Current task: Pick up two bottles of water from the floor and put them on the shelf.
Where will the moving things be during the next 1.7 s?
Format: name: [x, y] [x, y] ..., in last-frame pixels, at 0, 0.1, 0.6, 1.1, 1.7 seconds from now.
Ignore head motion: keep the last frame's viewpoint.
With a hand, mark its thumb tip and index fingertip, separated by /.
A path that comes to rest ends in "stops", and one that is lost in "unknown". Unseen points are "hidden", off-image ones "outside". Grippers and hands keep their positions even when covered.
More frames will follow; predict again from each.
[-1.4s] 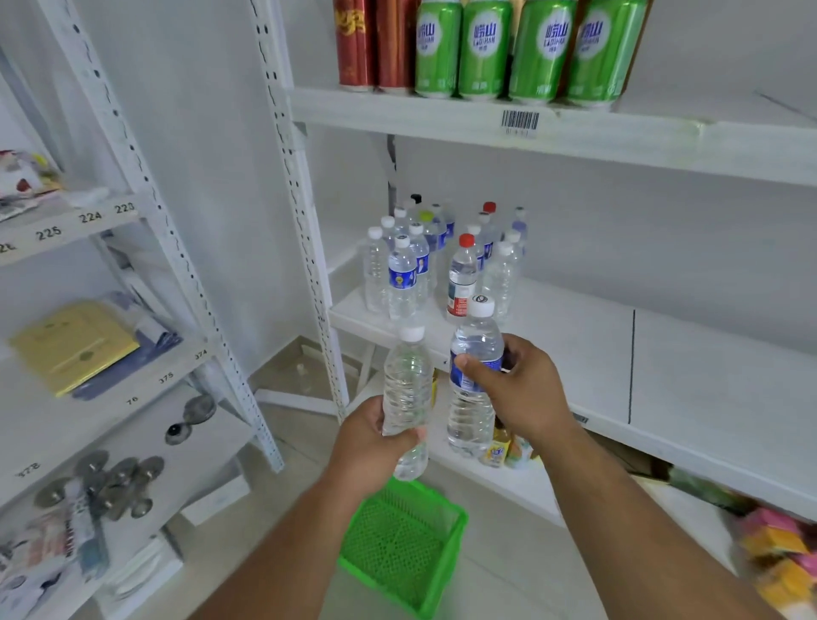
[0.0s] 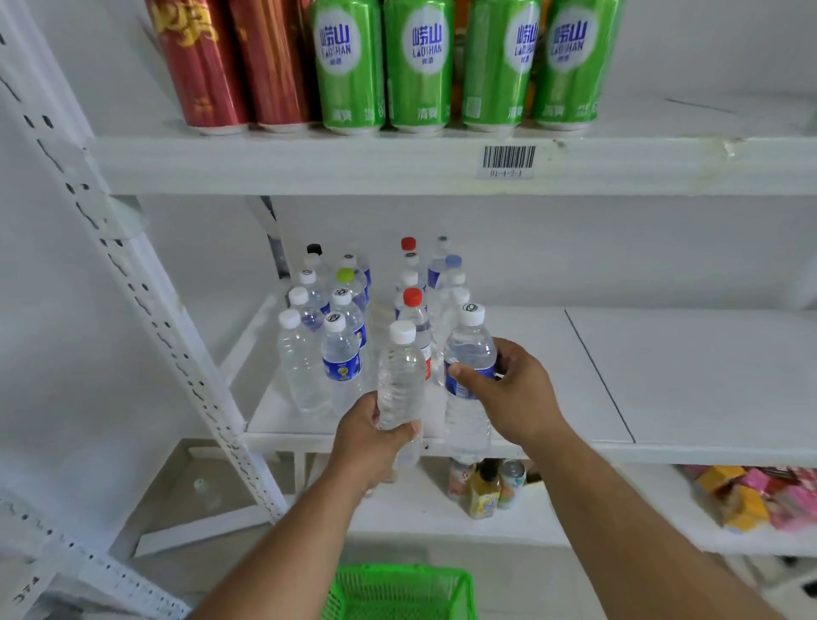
clear unlabeled water bottle with white cap: [401, 394] [401, 387] [410, 358] [420, 360] [417, 363]
water bottle with blue label: [470, 382] [464, 374] [469, 350] [466, 350] [461, 351]
left hand: [416, 423]/[401, 399] [414, 417]/[401, 394] [423, 386]/[408, 366] [433, 384]/[417, 364] [432, 389]/[413, 365]
right hand: [456, 365]/[468, 347] [453, 362]/[465, 343] [460, 340]/[473, 325] [455, 349]/[469, 332] [448, 355]/[465, 331]

